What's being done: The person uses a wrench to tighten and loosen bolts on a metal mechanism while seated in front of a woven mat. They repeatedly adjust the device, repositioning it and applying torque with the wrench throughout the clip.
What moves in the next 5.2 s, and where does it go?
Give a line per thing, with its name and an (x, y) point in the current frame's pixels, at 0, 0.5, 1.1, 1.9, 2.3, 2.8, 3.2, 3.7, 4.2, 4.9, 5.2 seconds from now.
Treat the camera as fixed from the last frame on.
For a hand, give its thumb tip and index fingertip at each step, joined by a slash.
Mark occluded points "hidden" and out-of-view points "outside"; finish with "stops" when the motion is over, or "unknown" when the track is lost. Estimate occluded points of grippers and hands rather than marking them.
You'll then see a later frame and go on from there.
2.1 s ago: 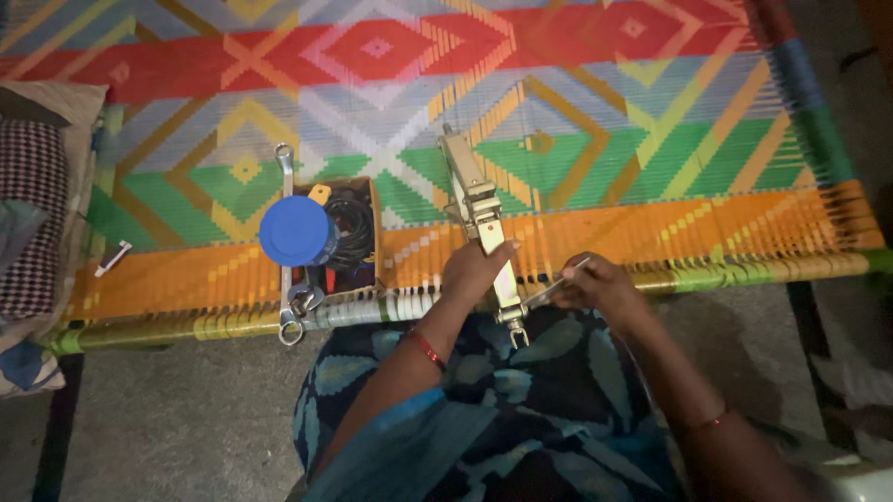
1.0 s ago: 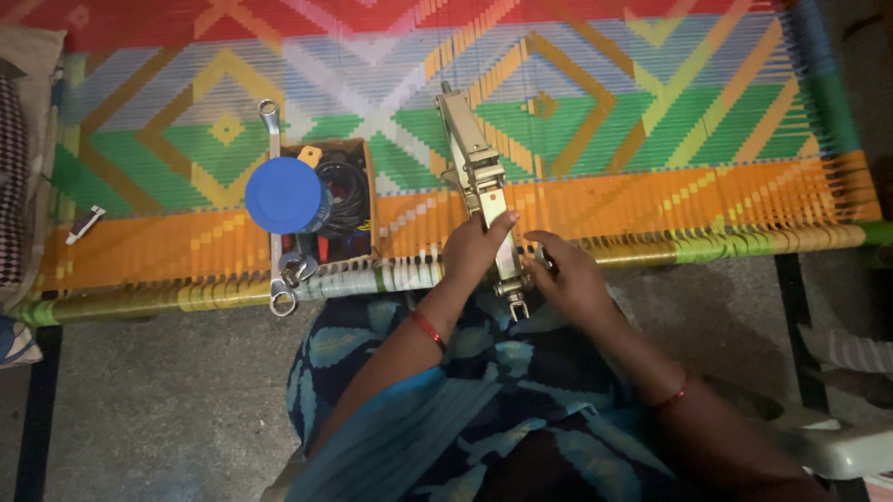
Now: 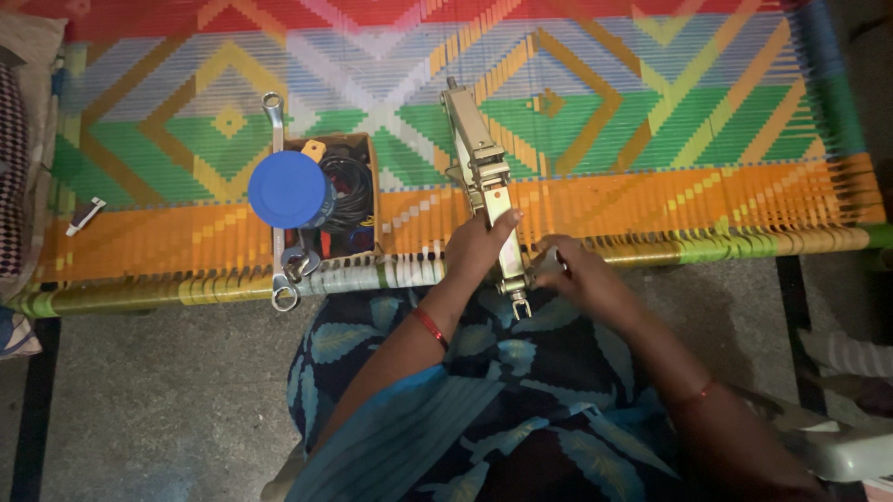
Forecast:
small flat wrench: (546, 264) (535, 246) (534, 246) (513, 272) (502, 273) (494, 271) (532, 259) (541, 258) (534, 273) (532, 250) (532, 247)
left hand: (518, 212)/(500, 219) (517, 213)/(507, 224) (516, 213)/(503, 218) (505, 226)/(500, 228) (492, 248)/(499, 245) (492, 249)/(499, 247) (493, 256)/(498, 256) (490, 249)/(494, 251) stops
right hand: (537, 282)/(543, 250) (522, 250)/(527, 210) (529, 256)/(532, 217) (509, 284)/(518, 250) (498, 290)/(501, 255) (504, 286)/(489, 253) (522, 266)/(540, 232) (533, 265)/(540, 232) (523, 291)/(527, 266) (520, 257)/(527, 216) (523, 255)/(530, 211)

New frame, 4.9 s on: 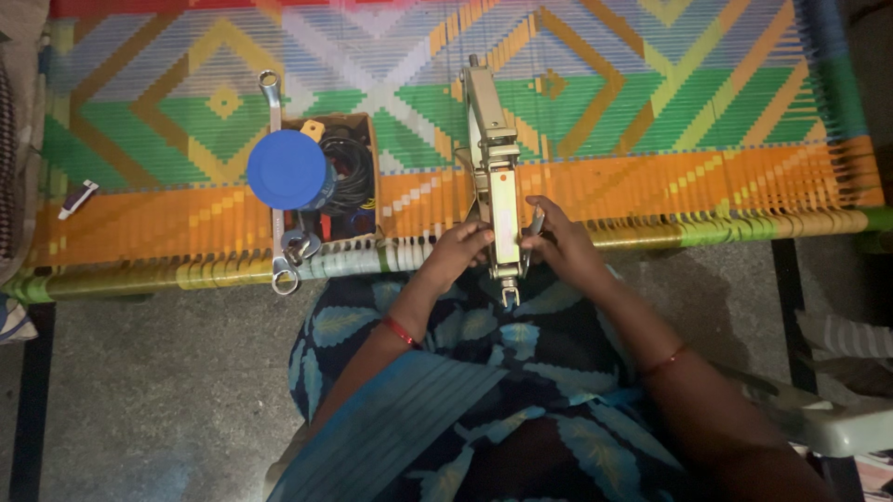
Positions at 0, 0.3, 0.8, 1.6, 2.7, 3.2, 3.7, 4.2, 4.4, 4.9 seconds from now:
small flat wrench: (533, 234) (533, 232) (530, 230) (529, 236) (524, 239) (528, 237) (531, 236) (536, 234) (503, 254) (499, 255)
left hand: (491, 234)/(497, 238) (492, 234)/(498, 237) (491, 232)/(495, 234) (488, 231)/(494, 234) (486, 233)/(492, 234) (486, 232)/(491, 234) (479, 238)/(486, 223) (470, 262)/(473, 254) (464, 269)/(474, 260) (474, 265)/(479, 261)
right hand: (522, 241)/(529, 200) (524, 239)/(531, 196) (522, 233)/(525, 200) (520, 238)/(526, 203) (520, 247)/(526, 211) (520, 238)/(526, 207) (526, 240)/(531, 209) (531, 243)/(541, 205) (500, 266)/(506, 230) (490, 267)/(499, 230)

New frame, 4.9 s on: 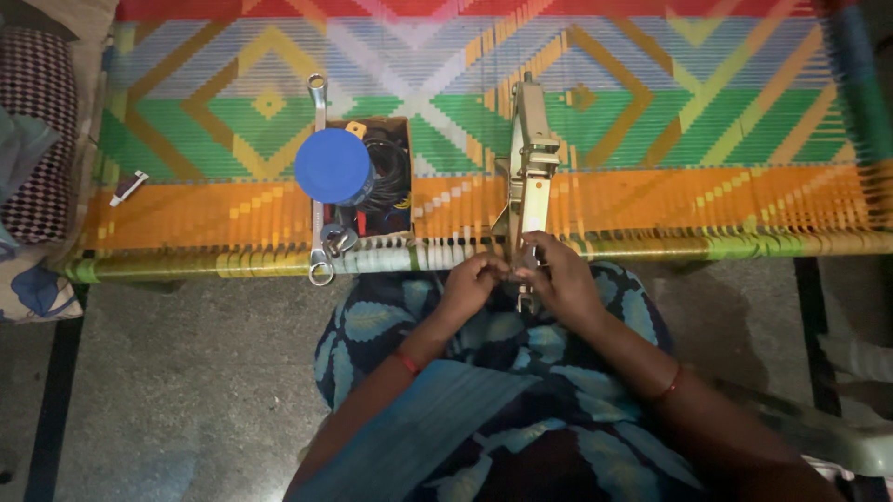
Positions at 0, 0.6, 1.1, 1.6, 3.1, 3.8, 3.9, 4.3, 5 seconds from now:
small flat wrench: (527, 259) (521, 243) (509, 233) (515, 235) (536, 288) (527, 270) (528, 270) (523, 267) (571, 245)
left hand: (497, 271)/(502, 268) (502, 273)/(507, 263) (506, 282)/(505, 265) (512, 291)/(510, 265) (520, 292)/(513, 265) (517, 291)/(512, 263) (516, 290)/(512, 263) (515, 291)/(509, 257) (511, 284)/(506, 262)
right hand: (519, 270)/(528, 235) (511, 257)/(521, 216) (505, 241)/(507, 200) (511, 250)/(513, 210) (526, 296)/(531, 273) (522, 276)/(527, 254) (521, 274)/(526, 253) (524, 276)/(533, 249) (567, 249)/(580, 214)

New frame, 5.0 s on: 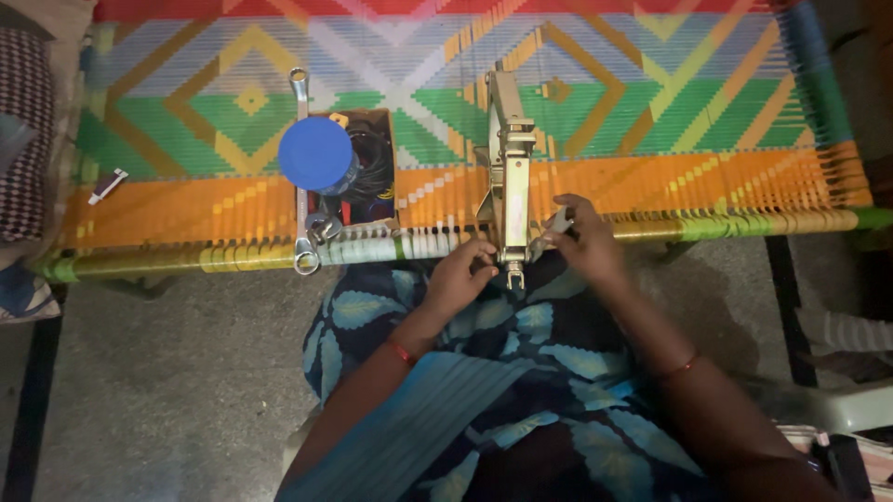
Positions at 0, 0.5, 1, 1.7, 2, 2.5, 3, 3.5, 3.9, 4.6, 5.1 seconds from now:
small flat wrench: (551, 230) (541, 245) (537, 247) (553, 246) (555, 240) (552, 229) (550, 227) (549, 227) (545, 234) (540, 240) (566, 224)
left hand: (496, 271)/(489, 250) (495, 268)/(491, 248) (495, 267)/(491, 248) (494, 266)/(492, 250) (502, 274)/(490, 254) (505, 321)/(489, 302) (531, 316)/(503, 320) (502, 284)/(507, 286) (505, 279)/(508, 279) (490, 263)/(494, 265) (494, 259)/(492, 241)
right hand: (547, 234)/(558, 200) (537, 255)/(545, 228) (526, 261)/(538, 230) (547, 253)/(564, 223) (550, 244)/(562, 211) (547, 238)/(556, 200) (549, 227)/(561, 185) (548, 232)/(556, 196) (546, 239)/(552, 205) (541, 238)/(542, 209) (572, 215)/(583, 189)

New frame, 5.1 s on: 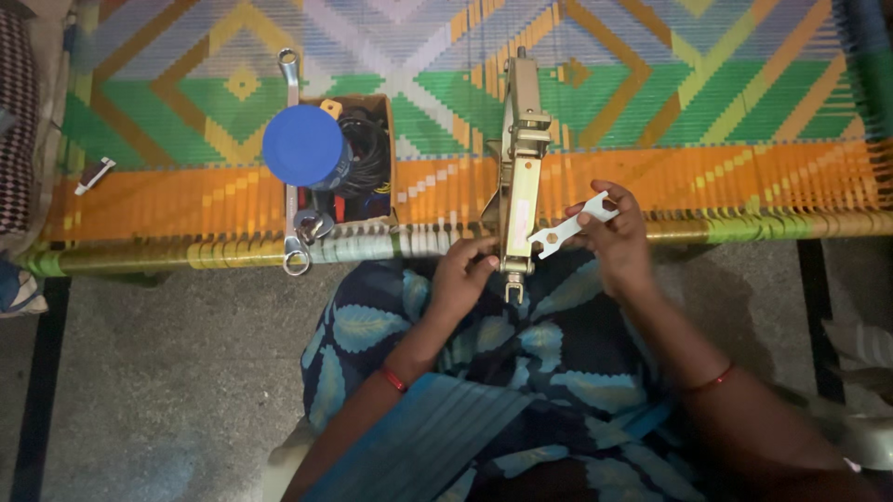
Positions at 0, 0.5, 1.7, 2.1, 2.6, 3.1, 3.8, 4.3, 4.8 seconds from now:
small flat wrench: (573, 224) (562, 240) (582, 230) (547, 243) (551, 236) (540, 236) (539, 240) (538, 234) (540, 227)
left hand: (494, 260)/(493, 240) (493, 263)/(497, 244) (492, 259)/(493, 236) (518, 184)/(493, 131) (527, 205)/(489, 136) (530, 214)/(505, 177) (524, 211)/(519, 186) (519, 211)/(514, 187) (516, 207)/(512, 185)
right hand: (581, 215)/(595, 185) (566, 234)/(570, 205) (602, 204)/(607, 190) (560, 221)/(560, 207) (539, 242)/(549, 202) (530, 251)/(538, 204) (529, 254)/(535, 201) (529, 234)/(538, 189) (536, 222)/(550, 180)

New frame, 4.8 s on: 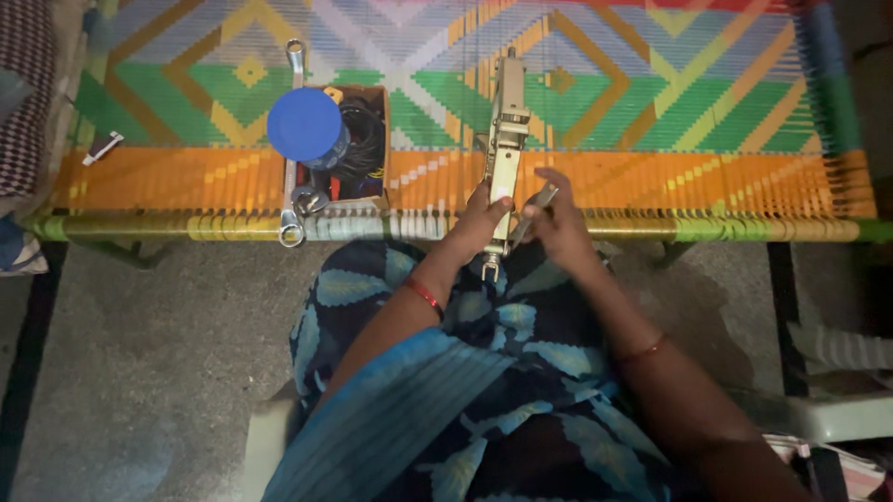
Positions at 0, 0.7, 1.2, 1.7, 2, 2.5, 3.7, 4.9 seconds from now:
small flat wrench: (532, 215) (530, 220) (519, 227) (528, 223) (530, 224) (527, 223) (495, 234) (543, 218)
left hand: (510, 199)/(507, 180) (511, 201)/(510, 184) (510, 203)/(510, 188) (510, 203)/(505, 190) (511, 204)/(508, 193) (510, 203)/(507, 186) (496, 205)/(508, 207) (491, 204)/(501, 205)
right hand: (528, 210)/(542, 172) (523, 226)/(536, 189) (509, 240)/(520, 208) (520, 226)/(532, 194) (524, 224)/(534, 188) (522, 219)/(531, 184) (484, 245)/(491, 206) (537, 220)/(548, 184)

